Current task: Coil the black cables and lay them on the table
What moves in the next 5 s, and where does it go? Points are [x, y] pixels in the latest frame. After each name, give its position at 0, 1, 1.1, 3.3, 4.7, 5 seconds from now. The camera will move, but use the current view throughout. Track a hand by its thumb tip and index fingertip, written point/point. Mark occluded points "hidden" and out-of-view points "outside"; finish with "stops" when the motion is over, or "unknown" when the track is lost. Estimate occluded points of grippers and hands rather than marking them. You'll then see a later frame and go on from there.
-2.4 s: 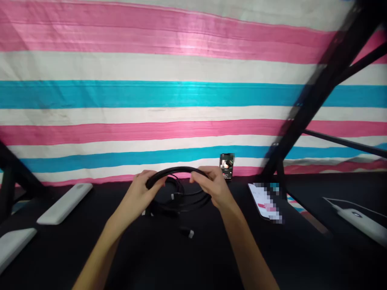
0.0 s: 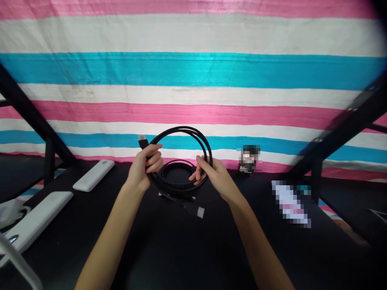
thick black HDMI cable: [179, 161] [179, 174] [179, 175] [179, 175] [131, 179] [128, 177]
bundle of coiled black cables: [178, 180] [178, 180] [178, 180] [178, 180] [119, 198] [116, 198]
left hand: [165, 147]/[151, 158] [165, 161]/[161, 166] [164, 155]/[159, 160] unknown
right hand: [195, 156]/[197, 169] [191, 170]/[190, 161] [200, 166]/[201, 155] [206, 177]/[207, 179] [205, 184]/[207, 187] [205, 184]/[207, 187]

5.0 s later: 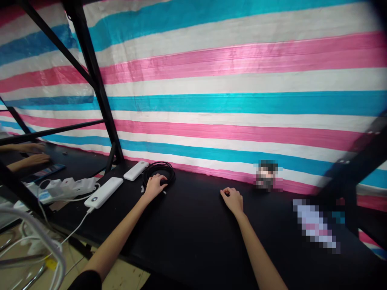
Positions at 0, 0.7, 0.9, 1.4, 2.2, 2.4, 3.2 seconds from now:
thick black HDMI cable: [160, 175] [152, 152] [152, 145] [159, 175] [158, 176] [158, 175] [162, 154]
left hand: [166, 183]/[165, 178] [152, 150]/[150, 147] [152, 146]/[153, 143] [169, 186]/[166, 180] [153, 170]/[151, 166] [153, 170]/[152, 167] [153, 143]/[152, 138]

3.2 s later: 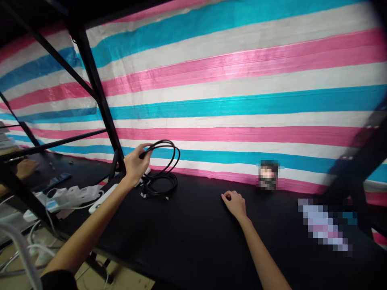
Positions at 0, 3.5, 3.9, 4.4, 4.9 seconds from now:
thick black HDMI cable: [161, 160] [208, 191] [213, 193] [208, 179] [217, 213]
left hand: [152, 149]/[151, 144] [140, 168]/[139, 178] [164, 176]/[165, 180] [148, 169]/[151, 169] [188, 196]/[192, 193]
right hand: [223, 195]/[225, 199] [353, 242]/[329, 229] [283, 221]/[272, 211] [330, 222]/[316, 218] [221, 222]/[223, 210]

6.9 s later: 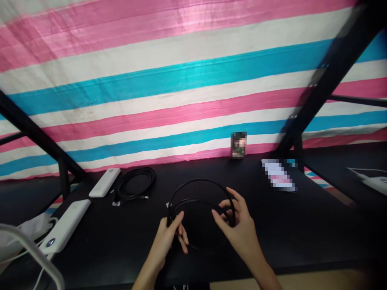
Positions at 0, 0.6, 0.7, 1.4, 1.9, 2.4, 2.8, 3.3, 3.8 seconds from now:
thick black HDMI cable: [201, 213] [196, 243] [198, 250] [201, 248] [201, 204] [184, 192] [180, 186] [184, 180] [183, 172]
left hand: [185, 212]/[181, 235] [184, 233]/[173, 252] [187, 237]/[173, 259] [186, 246]/[180, 249] [179, 202]/[170, 221] [175, 199]/[174, 209] [194, 210]/[197, 220] [181, 198]/[186, 195] [182, 186]/[182, 180]
right hand: [214, 210]/[224, 192] [207, 224]/[207, 230] [205, 229]/[206, 210] [203, 237]/[206, 236] [214, 211]/[223, 236] [194, 198]/[196, 204] [192, 178]/[193, 184] [202, 174]/[201, 169] [226, 165]/[227, 161]

